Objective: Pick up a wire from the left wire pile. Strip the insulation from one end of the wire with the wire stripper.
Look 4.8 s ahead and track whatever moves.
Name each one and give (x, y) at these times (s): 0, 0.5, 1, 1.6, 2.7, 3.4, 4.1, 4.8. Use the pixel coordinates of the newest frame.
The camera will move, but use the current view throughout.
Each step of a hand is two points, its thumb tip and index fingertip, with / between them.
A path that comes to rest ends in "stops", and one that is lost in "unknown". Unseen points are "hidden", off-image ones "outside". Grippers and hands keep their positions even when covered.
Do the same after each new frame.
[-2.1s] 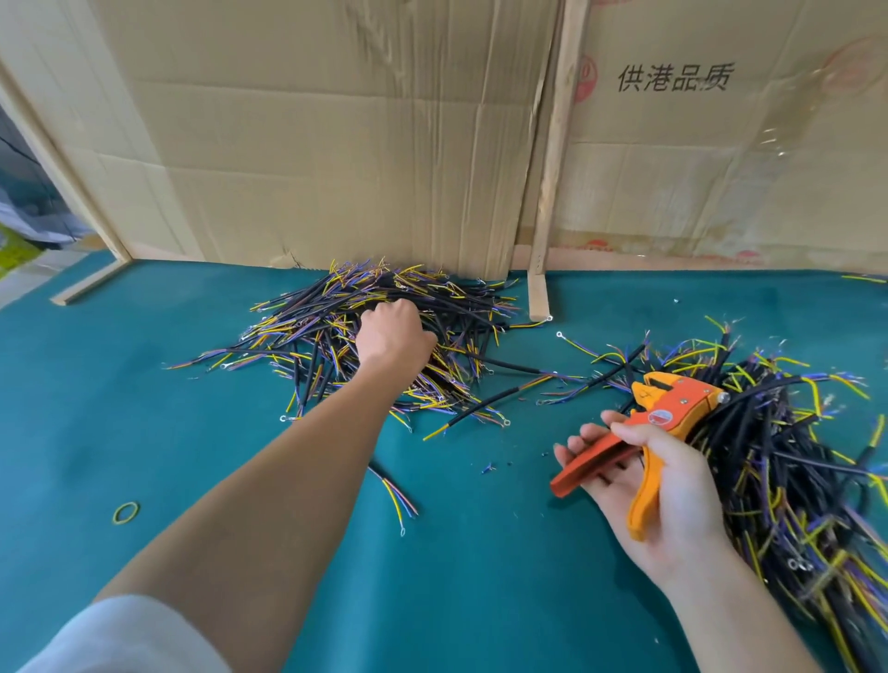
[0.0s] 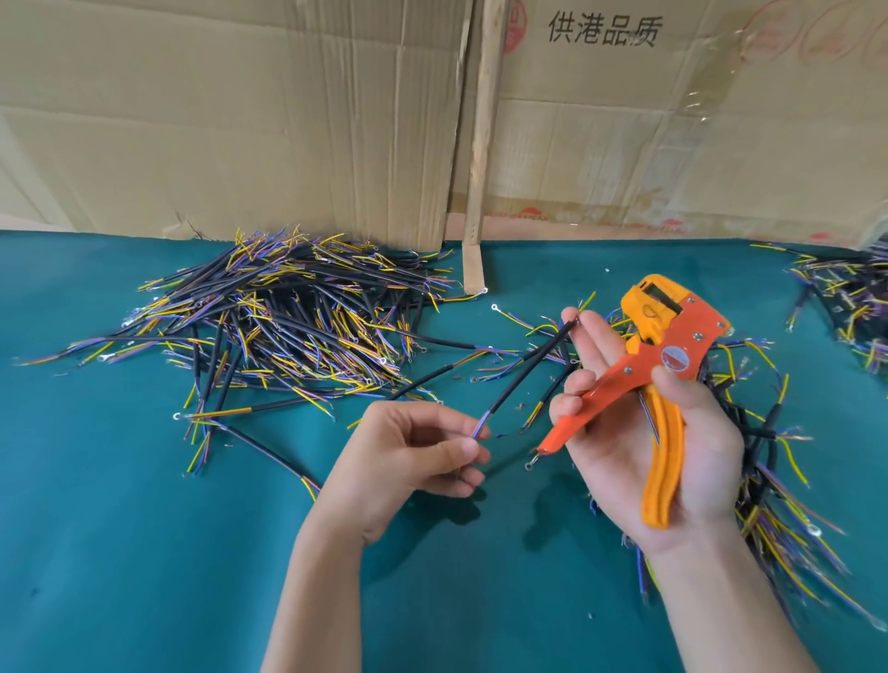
orange wire stripper: hidden hidden (598, 388) (560, 402) (509, 444) (548, 408) (556, 405) (544, 412)
black wire with colored leads: (522, 376) (521, 369) (501, 339) (503, 342) (433, 409) (440, 460) (443, 473) (438, 421)
left hand: (488, 456)/(488, 442) (482, 441)/(494, 438) (489, 416)/(490, 414) (474, 429)/(482, 431) (410, 371)/(438, 361) (465, 405)/(468, 365) (480, 419)/(465, 375) (474, 409)/(443, 403)

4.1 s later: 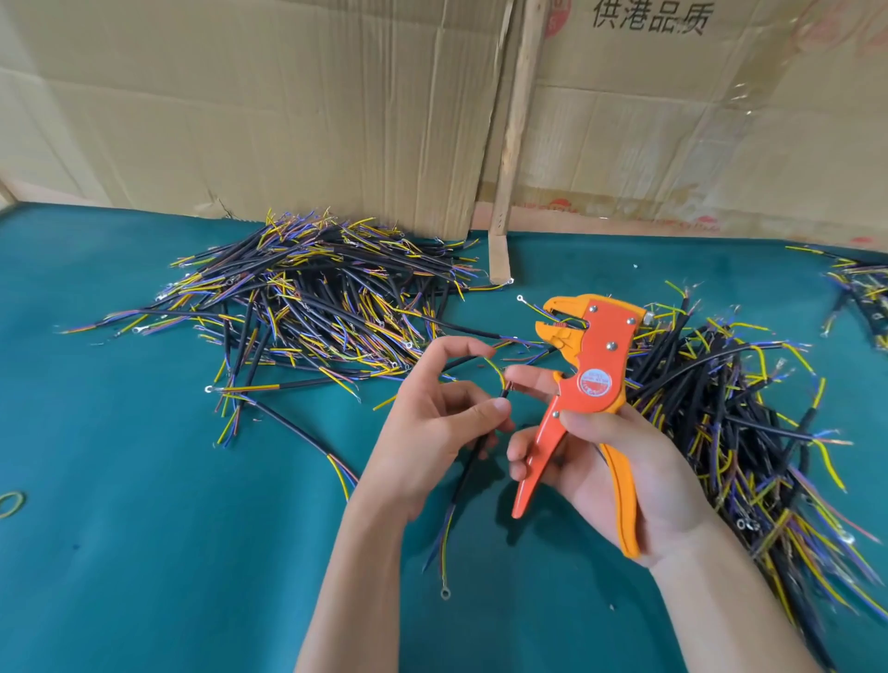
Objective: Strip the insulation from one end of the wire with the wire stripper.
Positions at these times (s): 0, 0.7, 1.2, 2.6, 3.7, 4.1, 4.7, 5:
orange wire stripper: (590, 395) (576, 402) (574, 404) (607, 392) (563, 411) (533, 419) stops
black wire with colored leads: (470, 458) (467, 407) (462, 405) (470, 408) (437, 386) (430, 383) (438, 386) (437, 384)
left hand: (509, 406)/(495, 362) (502, 397)/(471, 389) (484, 400)/(466, 390) (502, 398)/(507, 367) (452, 374)/(474, 357) (448, 371)/(465, 353) (455, 380)/(474, 362) (457, 379)/(475, 361)
right hand: (549, 422)/(504, 379) (540, 425)/(506, 383) (541, 428)/(505, 399) (585, 395)/(520, 385) (530, 418)/(493, 403) (504, 420)/(476, 413) (508, 416)/(480, 433) (507, 417)/(486, 437)

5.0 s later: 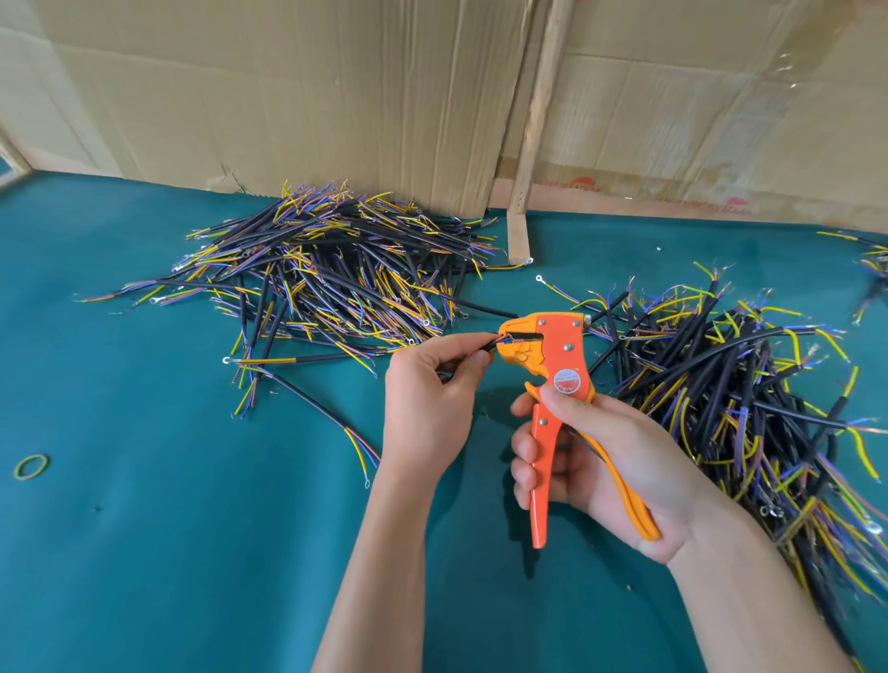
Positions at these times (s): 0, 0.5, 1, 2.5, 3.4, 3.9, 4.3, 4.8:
orange wire stripper: (563, 395) (567, 393) (574, 387) (591, 376) (604, 374) (616, 371) (621, 374) (564, 401)
black wire with colored leads: (457, 361) (457, 361) (457, 355) (512, 406) (523, 400) (520, 392) (494, 370) (461, 351)
left hand: (476, 356)/(496, 338) (475, 355)/(498, 337) (472, 352)/(491, 334) (513, 419)/(557, 374) (536, 400)/(561, 380) (533, 398)/(547, 390) (512, 375)/(516, 362) (473, 352)/(486, 341)
right hand: (531, 393)/(507, 414) (529, 385)/(520, 413) (527, 404)/(527, 400) (556, 406)/(534, 392) (551, 397)/(554, 384) (562, 393)/(566, 378) (569, 399)/(564, 376) (528, 432)/(510, 420)

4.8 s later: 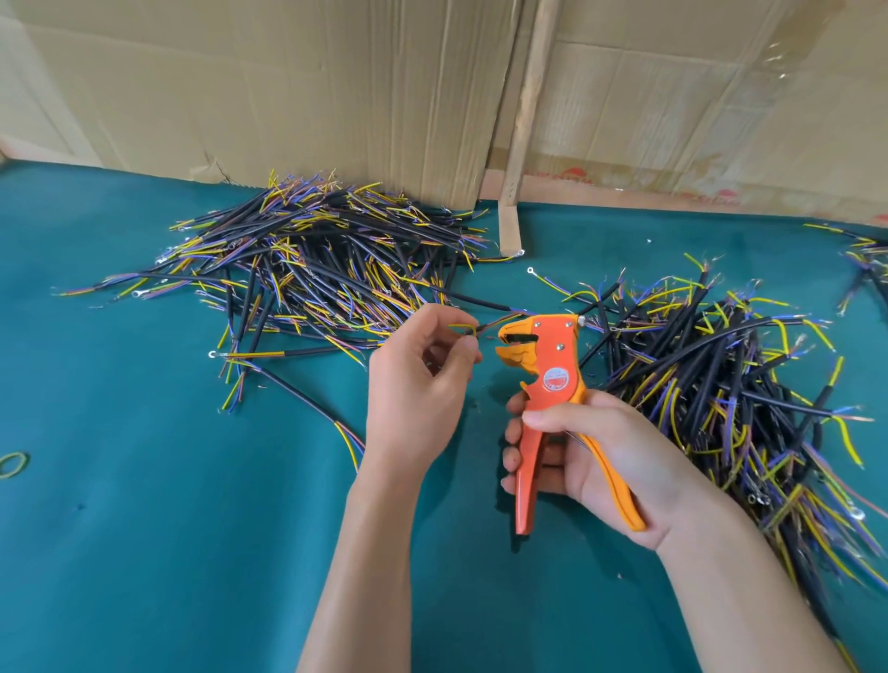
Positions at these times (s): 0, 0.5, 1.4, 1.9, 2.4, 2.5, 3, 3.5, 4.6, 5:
orange wire stripper: (554, 393) (549, 395) (575, 405) (567, 407) (567, 388) (573, 383) (596, 364) (583, 370) (545, 389) (558, 383)
black wire with colored leads: (451, 344) (446, 346) (466, 363) (467, 366) (455, 348) (456, 346) (485, 365) (483, 363) (452, 346) (459, 347)
left hand: (463, 345)/(476, 333) (457, 327)/(466, 343) (482, 351)/(489, 358) (471, 354)/(481, 360) (462, 346)/(467, 344) (463, 348)/(455, 335) (499, 372)/(519, 361) (491, 364)/(522, 351) (470, 335)/(477, 347) (477, 340)/(487, 347)
right hand: (518, 425)/(500, 413) (513, 429)/(497, 414) (533, 448)/(534, 445) (520, 436)/(547, 452) (516, 414)/(525, 418) (527, 412)/(522, 405) (548, 389)/(520, 359) (543, 402)/(512, 367) (499, 435)/(479, 402) (502, 413)/(489, 393)

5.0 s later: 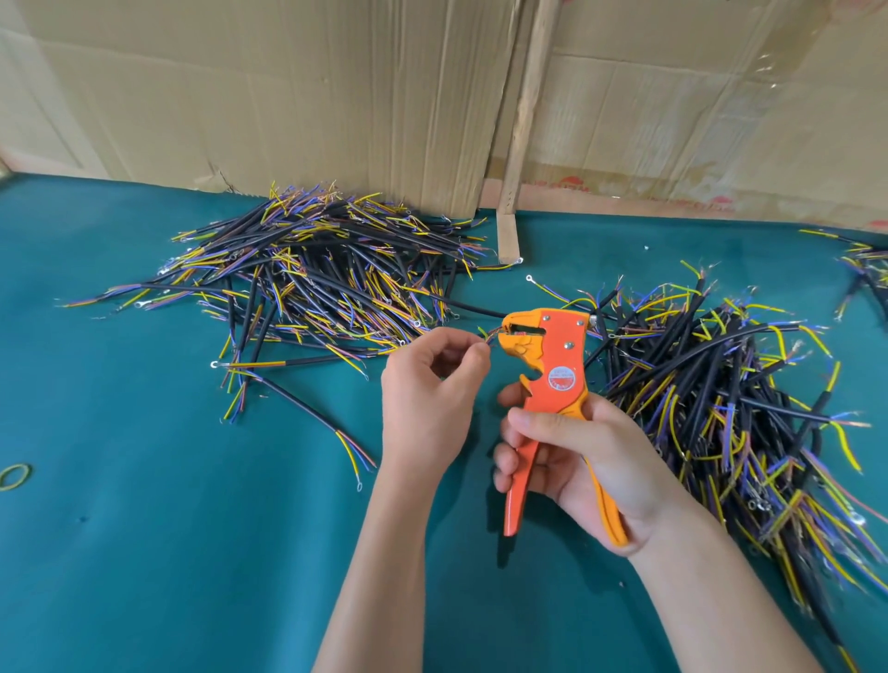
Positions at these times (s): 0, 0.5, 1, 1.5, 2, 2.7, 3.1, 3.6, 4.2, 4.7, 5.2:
orange wire stripper: (558, 391) (597, 383) (549, 397) (556, 397) (562, 401) (566, 398) (576, 383) (560, 399) (550, 398) (552, 398) (544, 403)
black wire with colored leads: (459, 355) (440, 357) (451, 355) (454, 355) (455, 358) (456, 356) (448, 354) (441, 347) (449, 355) (445, 351) (430, 350)
left hand: (477, 348)/(488, 356) (461, 345)/(474, 355) (470, 347)/(480, 360) (473, 351)/(482, 359) (474, 359)/(487, 364) (473, 354)/(486, 361) (467, 346)/(479, 351) (454, 343)/(472, 330) (466, 353)/(481, 340) (462, 350)/(474, 336) (446, 343)/(459, 330)
right hand: (502, 421)/(489, 402) (546, 420)/(527, 389) (501, 446)/(482, 413) (505, 437)/(491, 415) (516, 441)/(499, 422) (515, 419)/(510, 420) (526, 398)/(507, 390) (523, 449)/(496, 417) (508, 446)/(492, 409) (505, 445)/(495, 411) (500, 446)/(483, 419)

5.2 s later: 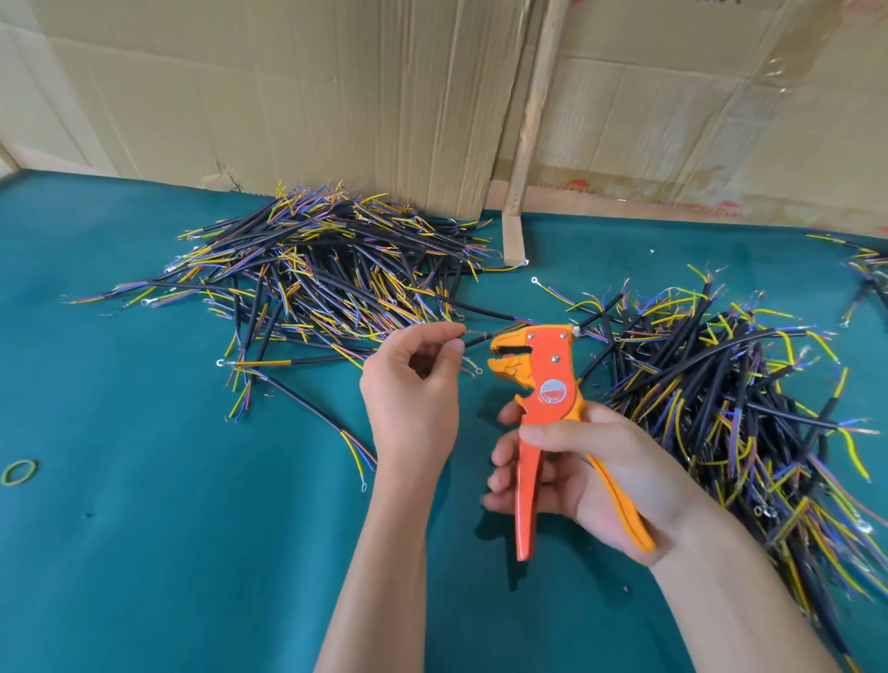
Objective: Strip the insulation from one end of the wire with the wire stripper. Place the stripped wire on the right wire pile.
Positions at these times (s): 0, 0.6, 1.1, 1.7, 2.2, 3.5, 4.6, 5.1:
orange wire stripper: (551, 405) (556, 400) (562, 399) (556, 403) (562, 401) (562, 402) (583, 386) (588, 476)
black wire with colored leads: (436, 351) (456, 352) (461, 355) (458, 354) (462, 356) (463, 355) (472, 348) (609, 263)
left hand: (452, 344)/(465, 331) (470, 352)/(484, 342) (479, 355)/(492, 338) (475, 353)/(490, 340) (480, 356)/(495, 339) (483, 357)/(496, 340) (487, 354)/(483, 335) (621, 266)/(614, 252)
right hand: (506, 448)/(488, 421) (516, 436)/(491, 413) (511, 433)/(502, 414) (511, 449)/(502, 418) (510, 436)/(505, 418) (511, 443)/(505, 419) (534, 407)/(520, 396) (519, 414)/(493, 408)

